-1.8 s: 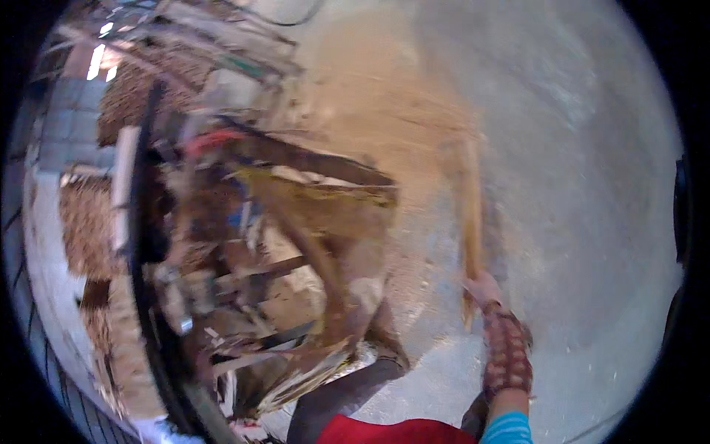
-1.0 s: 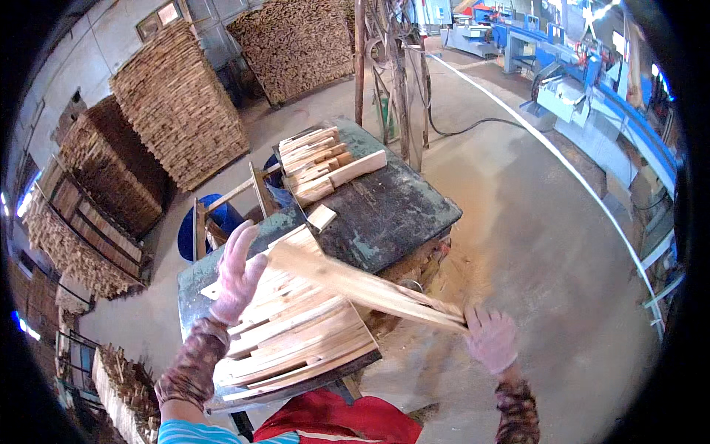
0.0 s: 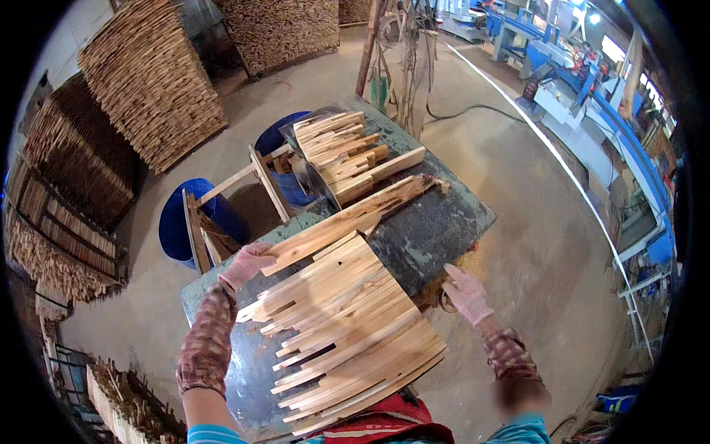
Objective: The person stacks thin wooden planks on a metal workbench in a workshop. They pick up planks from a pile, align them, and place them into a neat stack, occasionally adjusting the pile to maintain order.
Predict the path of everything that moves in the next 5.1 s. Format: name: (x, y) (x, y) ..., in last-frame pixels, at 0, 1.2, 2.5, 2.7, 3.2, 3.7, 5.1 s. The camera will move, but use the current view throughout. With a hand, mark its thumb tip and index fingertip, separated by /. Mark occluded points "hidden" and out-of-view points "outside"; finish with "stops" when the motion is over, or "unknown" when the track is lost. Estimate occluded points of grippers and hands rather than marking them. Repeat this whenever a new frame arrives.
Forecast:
split plank with dark bark streak: (349, 222) (384, 188) (384, 188) (384, 188) (380, 192) (436, 189) (339, 257)
short clean-cut plank: hidden (297, 226) (370, 330) stops
left hand: (276, 262)/(276, 248) (261, 260)/(267, 247) (297, 368)/(289, 346) (296, 361)/(283, 337) (300, 344)/(287, 324) (293, 334)/(284, 319) (306, 293)/(301, 282)
right hand: (448, 287)/(448, 271) (469, 357)/(471, 348) (452, 260)/(453, 250) (418, 200)/(423, 185) (401, 186)/(402, 167) (453, 208)/(445, 213) (467, 277)/(466, 271)

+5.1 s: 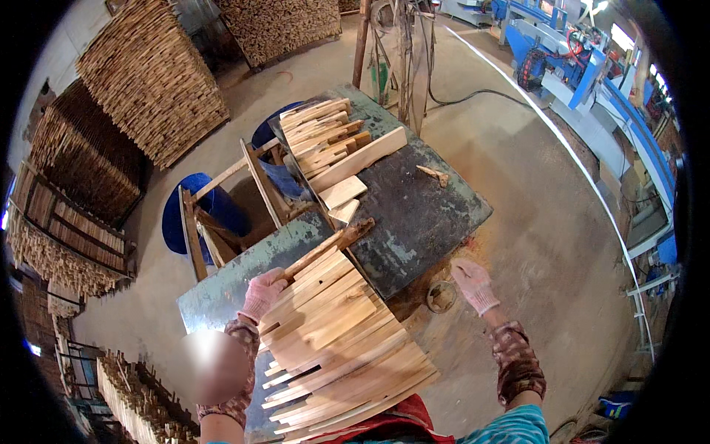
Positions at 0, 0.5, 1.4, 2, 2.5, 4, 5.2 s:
split plank with dark bark streak: (322, 246) (306, 218) (279, 211) (328, 230) (433, 238) (433, 224) (433, 224)
long pale plank: (357, 159) (357, 159) (357, 159) (357, 159) (357, 159) (357, 159) (373, 154)
left hand: (286, 282)/(283, 270) (268, 250)/(268, 242) (260, 235)/(264, 231) (331, 284)/(330, 263) (450, 293)/(448, 301) (465, 257)/(469, 258) (422, 168)/(413, 174)
right hand: (454, 270)/(454, 264) (468, 295)/(468, 290) (444, 311)/(444, 308) (488, 359)/(488, 356) (506, 310)/(502, 305) (416, 150)/(411, 144) (415, 138)/(413, 146)

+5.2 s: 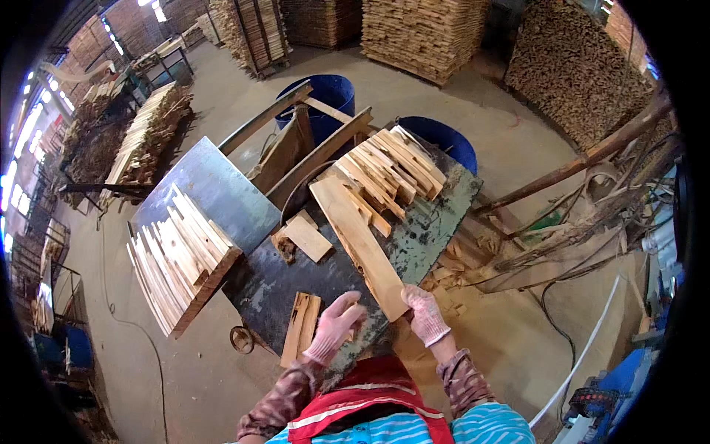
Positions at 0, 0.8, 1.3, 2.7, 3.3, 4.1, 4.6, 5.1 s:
long pale plank: (357, 246) (356, 257) (308, 318) (289, 326) (293, 320) stops
plank with dark streak: hidden hidden (370, 212) (378, 293) stops
short tan plank: hidden hidden hidden (343, 206) (384, 248) stops
short bark-edged plank: hidden hidden hidden hidden (371, 212) (332, 229) (328, 264) (331, 267)
forked yellowish plank: hidden hidden hidden hidden hidden (393, 201) (392, 226) (364, 239)
left hand: (353, 308)/(354, 299) (389, 303)/(356, 276) (295, 358)/(290, 338) (332, 346)/(310, 327) (355, 289)/(342, 274) (327, 256)/(339, 262) (325, 294)/(334, 295) (320, 290)/(318, 284)
right hand: (405, 292)/(397, 292) (385, 319)/(375, 330) (380, 238)/(389, 225) (353, 233)/(360, 215) (392, 242)/(397, 235) (422, 233)/(414, 242) (419, 264)/(414, 265) (392, 218)/(404, 197)

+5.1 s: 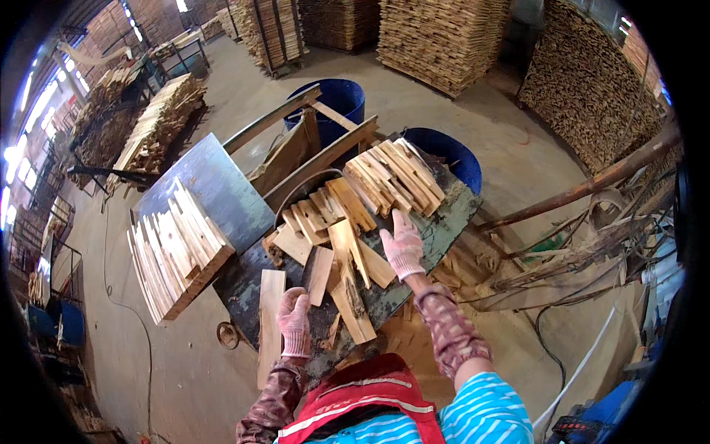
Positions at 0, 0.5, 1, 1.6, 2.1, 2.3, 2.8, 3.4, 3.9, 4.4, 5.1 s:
short yellowish plank: hidden (369, 186) (360, 194) (372, 216) (332, 267) (331, 284) (328, 296) (338, 293) (325, 311) (328, 307) (327, 303)
notched knotty plank: hidden hidden hidden hidden (383, 179) (383, 179) (387, 211) (336, 280) (319, 300) (327, 296) (326, 293)
long forked plank: hidden hidden hidden hidden hidden hidden hidden (403, 173) (390, 180) (401, 204) (401, 204)
wide plank with round knot: hidden hidden hidden hidden hidden hidden hidden hidden (407, 167) (422, 205) (390, 237)
left hand: (304, 297)/(303, 290) (320, 291)/(296, 270) (325, 293)/(319, 284) (321, 297)/(320, 291) (346, 279)/(344, 275) (342, 292)/(332, 280) (338, 301)/(329, 293) (346, 292)/(338, 281) (328, 310)/(319, 300) (336, 307)/(326, 297) (334, 303)/(325, 292)
right hand: (383, 231)/(397, 212) (383, 210)/(391, 199) (374, 207)/(372, 214) (388, 217)/(397, 216) (358, 283)/(369, 286) (384, 211)/(398, 204) (405, 237)/(404, 231) (380, 278)/(379, 277) (403, 215)/(411, 204) (433, 230)/(430, 229) (413, 288)/(404, 280)

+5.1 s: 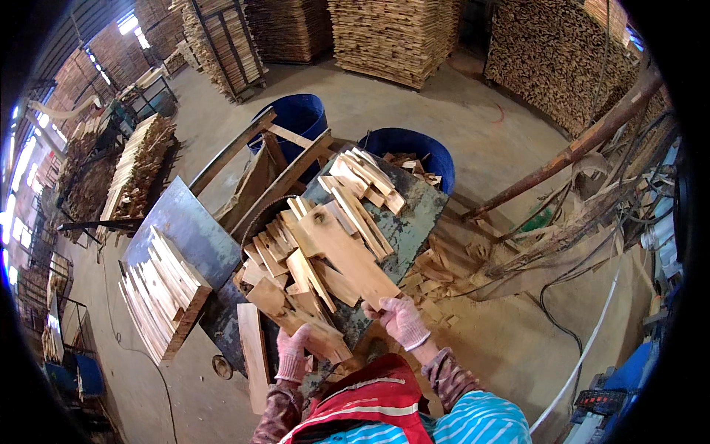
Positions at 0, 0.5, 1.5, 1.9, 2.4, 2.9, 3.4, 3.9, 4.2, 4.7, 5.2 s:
short yellowish plank: (302, 327) (282, 357) hidden hidden hidden hidden hidden hidden hidden hidden hidden
notched knotty plank: (297, 319) (275, 352) (247, 354) stops
wide plank with round knot: (347, 258) (315, 292) (286, 308) (292, 319) (291, 315) (288, 335) (262, 341) (255, 352) (293, 320) (289, 319) (232, 326)
smooth pale plank: (377, 178) (377, 178) (377, 178) (380, 176) (387, 180) (399, 189) stops
short wide plank: hidden hidden hidden hidden hidden (348, 177) (354, 180) (364, 181) (349, 182) (338, 233) (246, 331)
left hand: (307, 327)/(300, 317) (288, 362)/(279, 353) (297, 328)/(308, 316) (303, 339)/(301, 333) (303, 335)/(299, 327) (303, 355)/(297, 349) (276, 359)/(273, 352) (269, 371)/(265, 361) (301, 340)/(301, 333) (299, 335)/(299, 330) (259, 348)/(248, 330)
right hand: (382, 304)/(372, 296) (360, 324)/(350, 315) (328, 351)/(323, 334) (395, 203)/(407, 195) (409, 207)/(406, 206) (359, 191)/(358, 172) (363, 194)/(363, 200) (376, 201)/(379, 188) (360, 196)/(356, 179) (355, 232)/(351, 223) (273, 342)/(268, 333)

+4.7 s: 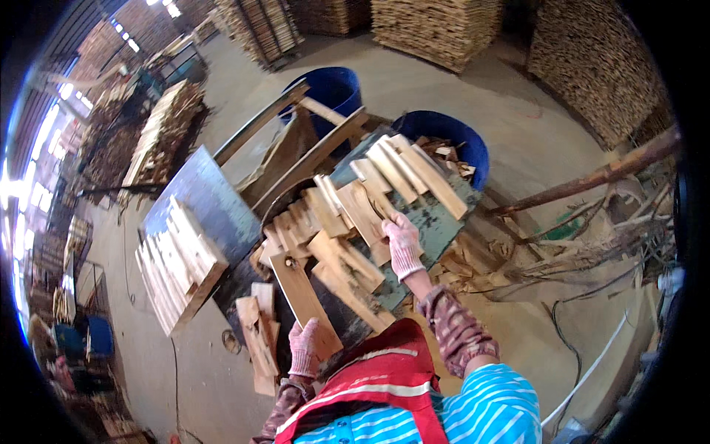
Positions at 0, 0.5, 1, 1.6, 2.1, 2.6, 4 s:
wide plank with round knot: (305, 304) (248, 306) (230, 324) (213, 311) (219, 325) (215, 334) (237, 377)
smooth pale plank: (433, 181) (433, 181) (430, 170) (382, 227) (347, 283) (289, 263) hidden
short wide plank: (367, 220) (260, 312) (247, 335) (227, 335) hidden hidden hidden
left hand: (313, 319)/(314, 314) (271, 332)/(261, 311) (251, 353)/(229, 330) (238, 340)/(225, 324) (238, 343)/(230, 332) (228, 345)/(223, 335) (251, 388)/(248, 383)
right hand: (384, 222)/(382, 211) (285, 325)/(282, 315) (449, 202)/(460, 188) (395, 273)/(413, 250) (374, 305)/(383, 288) (315, 277)/(326, 268) (403, 195)/(399, 184)

